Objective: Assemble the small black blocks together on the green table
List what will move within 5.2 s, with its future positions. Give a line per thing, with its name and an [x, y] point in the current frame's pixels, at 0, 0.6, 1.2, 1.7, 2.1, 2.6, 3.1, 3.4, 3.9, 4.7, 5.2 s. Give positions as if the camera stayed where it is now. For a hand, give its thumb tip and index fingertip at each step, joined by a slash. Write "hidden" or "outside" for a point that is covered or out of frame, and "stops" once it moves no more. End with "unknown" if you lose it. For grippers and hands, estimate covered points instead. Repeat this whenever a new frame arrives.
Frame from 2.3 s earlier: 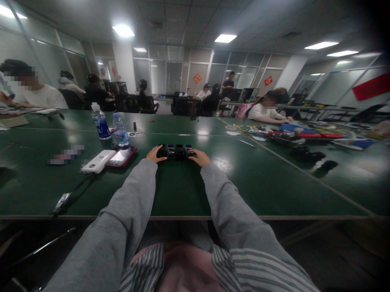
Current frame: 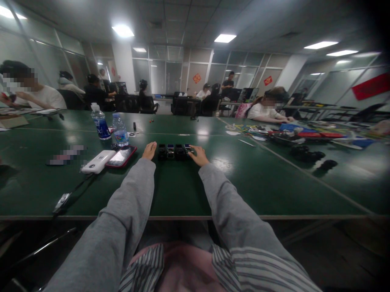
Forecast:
small camouflage toy block with blue top: [171, 152] [171, 152] [171, 152] [171, 152] [171, 152] [171, 152] [171, 152] [171, 152] [171, 152] [175, 155] [259, 176]
black block: [179, 152] [179, 152] [179, 152] [179, 152] [178, 151] [229, 170] [308, 184] [271, 177] [165, 164] [165, 167] [165, 167]
small camouflage toy block with blue top: [188, 151] [188, 151] [313, 183] [311, 186] [311, 186] [311, 186] hidden hidden hidden hidden hidden
right hand: [190, 153]/[190, 146] [188, 156]/[191, 146] [308, 183]/[313, 176] [264, 157]/[274, 145] [175, 160]/[175, 151] [235, 176]/[235, 165] [310, 189]/[313, 177] [271, 184]/[272, 172] [175, 166]/[171, 156] [176, 165]/[174, 154] [261, 184]/[261, 172]

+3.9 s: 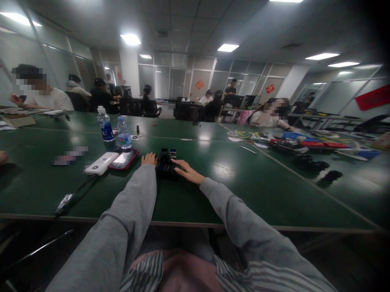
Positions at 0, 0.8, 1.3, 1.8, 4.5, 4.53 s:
black block: [165, 154] [165, 154] [165, 154] [165, 154] [295, 191] [297, 191]
small camouflage toy block with blue top: [173, 154] [177, 160] [262, 185] [309, 196] hidden hidden
right hand: [178, 171]/[174, 160] [178, 170]/[176, 159] [264, 193]/[264, 181] unknown

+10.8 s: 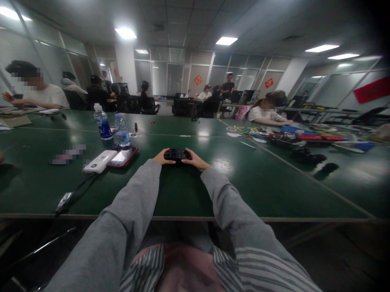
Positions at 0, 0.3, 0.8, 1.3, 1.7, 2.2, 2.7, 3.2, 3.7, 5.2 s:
black block: [183, 154] [183, 154] [183, 154] [184, 153] [184, 154] [183, 154] [181, 156] [178, 154] [181, 153] [195, 148]
black block: [172, 155] [172, 155] [172, 155] [170, 153] [171, 154] [173, 154] [174, 155] [170, 154] [171, 154] [157, 150]
left hand: [174, 163]/[170, 148] [173, 163]/[170, 148] [173, 163]/[171, 148] [173, 161]/[171, 149] [173, 160]/[172, 150] [177, 165]/[171, 145] [180, 166]/[172, 144] [174, 162]/[173, 145] [174, 162]/[172, 148] [162, 154]/[160, 144]
right hand: [183, 161]/[185, 148] [183, 161]/[185, 148] [183, 161]/[185, 149] [181, 160]/[187, 149] [179, 160]/[188, 149] [177, 160]/[188, 150] [187, 150]/[184, 150] [182, 154]/[180, 152] [181, 159]/[183, 150] [195, 153]/[198, 145]

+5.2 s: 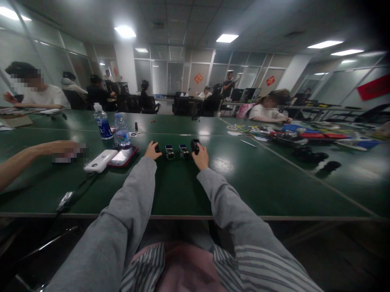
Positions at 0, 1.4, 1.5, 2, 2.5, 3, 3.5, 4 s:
black block: [195, 147] [194, 148] [194, 148] [194, 148] [194, 148] [194, 148] [193, 150] [187, 152]
black block: [157, 149] hidden hidden hidden hidden hidden [164, 152] [165, 152]
left hand: [162, 153]/[160, 143] [173, 162]/[173, 148] [173, 161]/[172, 146] [173, 161]/[174, 153] [173, 160]/[174, 153] [173, 154]/[173, 147] [161, 148]/[160, 146] [164, 149]/[162, 147]
right hand: [195, 152]/[198, 143] [182, 155]/[181, 153] [182, 155]/[180, 153] [182, 155]/[180, 153] [182, 155]/[180, 153] [185, 153]/[182, 148] [194, 150]/[196, 145] [188, 154]/[189, 148]

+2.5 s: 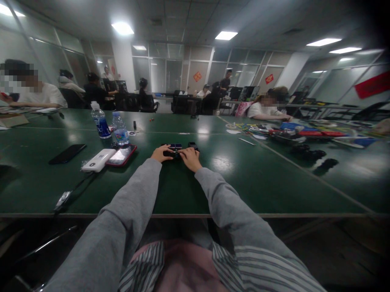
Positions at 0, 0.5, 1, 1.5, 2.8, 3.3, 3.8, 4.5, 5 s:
black block: [193, 146] [193, 146] [192, 149] [187, 150] stops
left hand: [172, 159]/[173, 152] [172, 153]/[172, 146] [160, 147]/[159, 145] [163, 148]/[161, 146] stops
right hand: [181, 154]/[179, 152] [184, 152]/[181, 147] [193, 149]/[195, 144] [187, 153]/[189, 147] stops

